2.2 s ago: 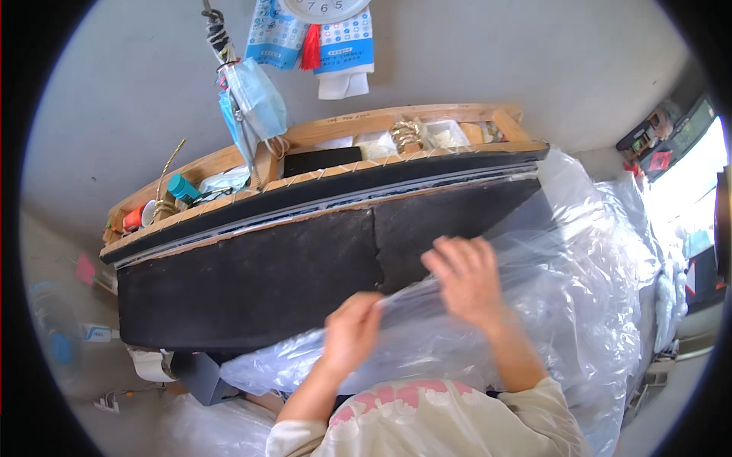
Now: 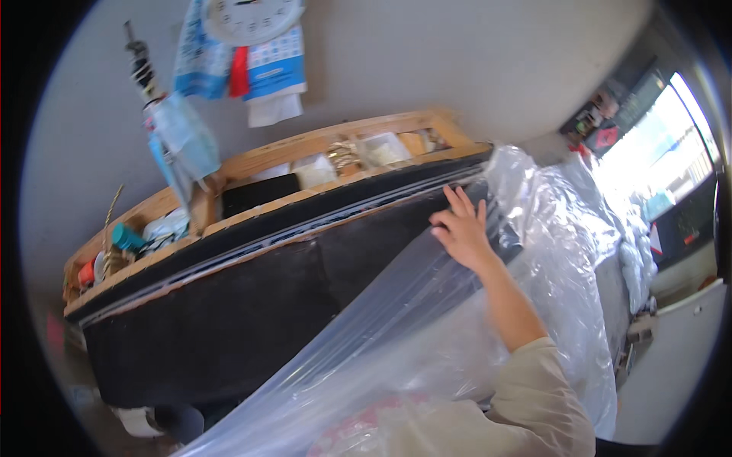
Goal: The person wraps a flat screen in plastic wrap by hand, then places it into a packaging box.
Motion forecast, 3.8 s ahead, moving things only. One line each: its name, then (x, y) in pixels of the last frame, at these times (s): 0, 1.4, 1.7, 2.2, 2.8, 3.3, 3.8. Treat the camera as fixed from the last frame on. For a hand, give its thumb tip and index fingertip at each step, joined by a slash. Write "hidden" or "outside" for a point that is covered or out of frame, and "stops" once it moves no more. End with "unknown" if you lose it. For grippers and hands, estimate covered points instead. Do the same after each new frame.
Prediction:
clear plastic sheet: (389, 343) (359, 329) (371, 346) (457, 331) (385, 317) (325, 340) (258, 358)
right hand: (440, 221)/(443, 216) (475, 209)/(482, 193) (401, 312)/(391, 311) (420, 333)/(422, 296) (475, 260)/(482, 245) (495, 207)/(501, 192) (290, 396)/(296, 388)

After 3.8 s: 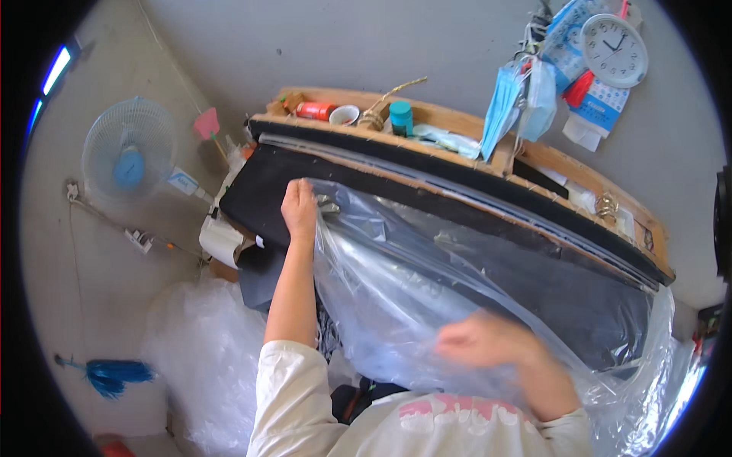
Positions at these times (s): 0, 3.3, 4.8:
clear plastic sheet: (446, 291) (522, 341) (548, 308)
left hand: (300, 183)/(308, 190) (182, 239)/(181, 237) (262, 142)/(239, 131)
right hand: (448, 338)/(454, 336) (633, 308)/(632, 303) (649, 296)/(654, 290)

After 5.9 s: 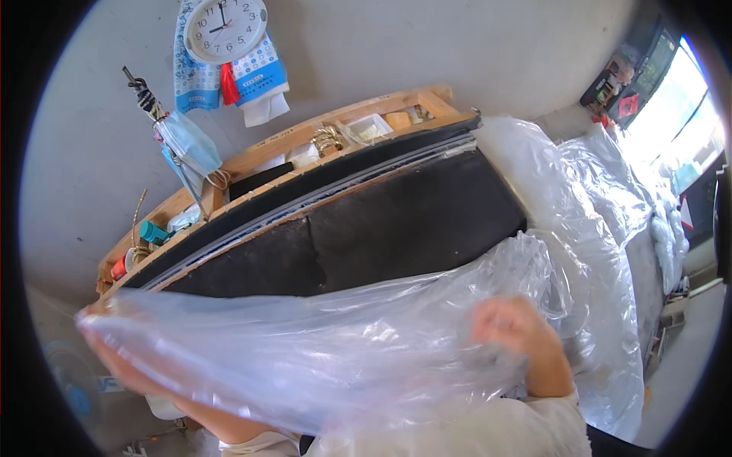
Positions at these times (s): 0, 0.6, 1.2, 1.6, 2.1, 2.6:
clear plastic sheet: (337, 348) (382, 288) (380, 305) (360, 296) (283, 335) (286, 318)
left hand: (96, 326)/(86, 313) (197, 347)/(189, 338) (150, 355)/(147, 353) (138, 333)/(140, 340) (137, 339)/(145, 345) (145, 326)/(150, 330)
right hand: (482, 328)/(471, 316) (484, 242)/(487, 213) (596, 244)/(600, 239) (445, 231)/(456, 198) (288, 287)/(299, 271) (252, 298)/(218, 273)

